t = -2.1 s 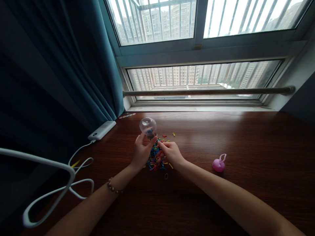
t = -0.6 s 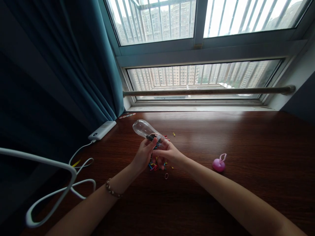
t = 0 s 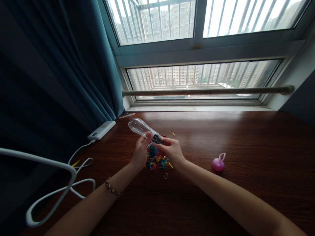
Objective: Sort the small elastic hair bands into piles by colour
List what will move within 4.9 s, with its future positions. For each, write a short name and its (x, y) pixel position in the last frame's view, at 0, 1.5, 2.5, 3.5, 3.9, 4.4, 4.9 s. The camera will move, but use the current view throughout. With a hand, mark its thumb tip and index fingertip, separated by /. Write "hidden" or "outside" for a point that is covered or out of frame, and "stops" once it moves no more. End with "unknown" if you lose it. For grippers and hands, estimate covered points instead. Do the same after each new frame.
clear plastic bottle: (144, 130) (143, 127) (151, 137) (189, 139) (191, 143) (193, 140) (192, 138)
pink bottle cap with loop: (218, 165) (218, 165) (218, 165) (225, 172) (218, 136) (212, 135) (211, 133)
left hand: (151, 134)/(155, 136) (152, 133)/(153, 131) (149, 134)/(160, 136) (196, 143)/(192, 133) (194, 151)/(192, 139) (195, 148)/(195, 135) (195, 146)/(194, 134)
right hand: (155, 145)/(155, 145) (158, 144)/(158, 147) (158, 149)/(154, 137) (228, 177)/(221, 168) (216, 144)/(211, 135) (211, 137)/(206, 132) (212, 131)/(207, 123)

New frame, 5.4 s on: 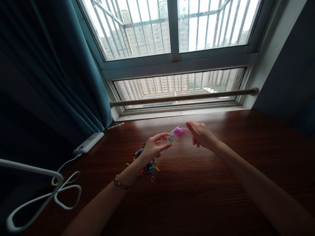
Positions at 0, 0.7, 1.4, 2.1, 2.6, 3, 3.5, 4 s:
clear plastic bottle: (168, 140) (155, 130) (154, 130) (154, 130) (154, 130) (154, 130) (154, 130) hidden
pink bottle cap with loop: (179, 132) (152, 120) (152, 121) (152, 121) (152, 121) (152, 121) (152, 121) hidden
bunch of colourful hair bands: (146, 161) (146, 161) (140, 162) (132, 160) (131, 155) (132, 157) (133, 157) (136, 159)
left hand: (170, 145)/(169, 135) (159, 130)/(155, 125) (149, 127)/(149, 126) (159, 186)/(165, 166) (149, 157)/(155, 149) (162, 151)/(152, 143) (148, 149)/(149, 140) unknown
right hand: (187, 125)/(185, 129) (181, 136)/(182, 138) (142, 153)/(147, 143) (153, 138)/(149, 142) (184, 147)/(183, 153) (185, 152)/(183, 158) (184, 154)/(183, 161) (185, 154)/(184, 161)

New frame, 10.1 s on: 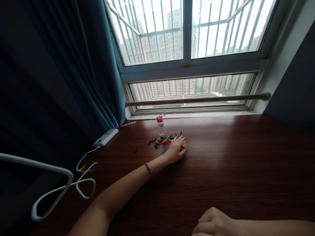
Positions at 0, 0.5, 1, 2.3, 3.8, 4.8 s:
clear plastic bottle: (161, 128) (161, 128) (161, 128) (161, 128) (197, 123) (198, 132)
pink bottle cap with loop: (160, 119) (160, 119) (160, 119) (160, 119) (196, 113) (191, 131)
bunch of colourful hair bands: (170, 142) (177, 146) (177, 146) (181, 145) (178, 144) (185, 143)
left hand: (185, 150)/(185, 139) (140, 153)/(133, 146) (120, 172)/(114, 165) (172, 159)/(171, 144) (170, 163)/(168, 149) (183, 138)/(181, 130)
right hand: outside outside outside outside (194, 117)/(196, 110) (198, 127)/(201, 117)

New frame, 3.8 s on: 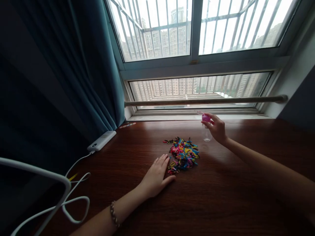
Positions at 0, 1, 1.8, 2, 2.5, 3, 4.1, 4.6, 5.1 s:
clear plastic bottle: (207, 130) (207, 140) (215, 131) (220, 136) (220, 135) hidden (219, 135) stops
pink bottle cap with loop: (206, 118) (199, 139) (210, 123) (223, 124) (222, 123) hidden (222, 124) stops
bunch of colourful hair bands: (183, 154) (191, 153) (188, 152) (189, 152) (189, 152) (189, 152) (190, 151) (188, 154) (190, 152)
left hand: (174, 177)/(171, 159) (190, 147)/(187, 137) (181, 144)/(177, 139) (185, 147)/(183, 142) (185, 147)/(182, 142) (185, 148)/(183, 143) (190, 153)/(188, 144) (185, 145)/(183, 139) (187, 161)/(186, 174)
right hand: (203, 122)/(205, 114) (207, 134)/(211, 122) (215, 133)/(216, 123) (222, 134)/(223, 126) (219, 135)/(226, 125) unknown

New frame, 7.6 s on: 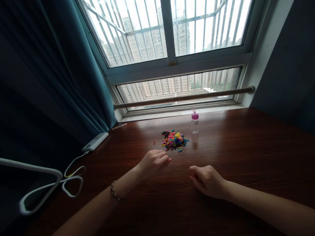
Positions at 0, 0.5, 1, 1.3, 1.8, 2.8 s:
left hand: (171, 161)/(166, 164) (164, 136)/(166, 132) (162, 138)/(164, 135) (161, 135)/(162, 133) (163, 140)/(165, 140) (164, 146)/(166, 144)
right hand: (194, 179)/(192, 177) (193, 175)/(189, 175) (177, 153)/(176, 155) (179, 141)/(177, 141) (179, 141)/(180, 143) (179, 139)/(179, 137)

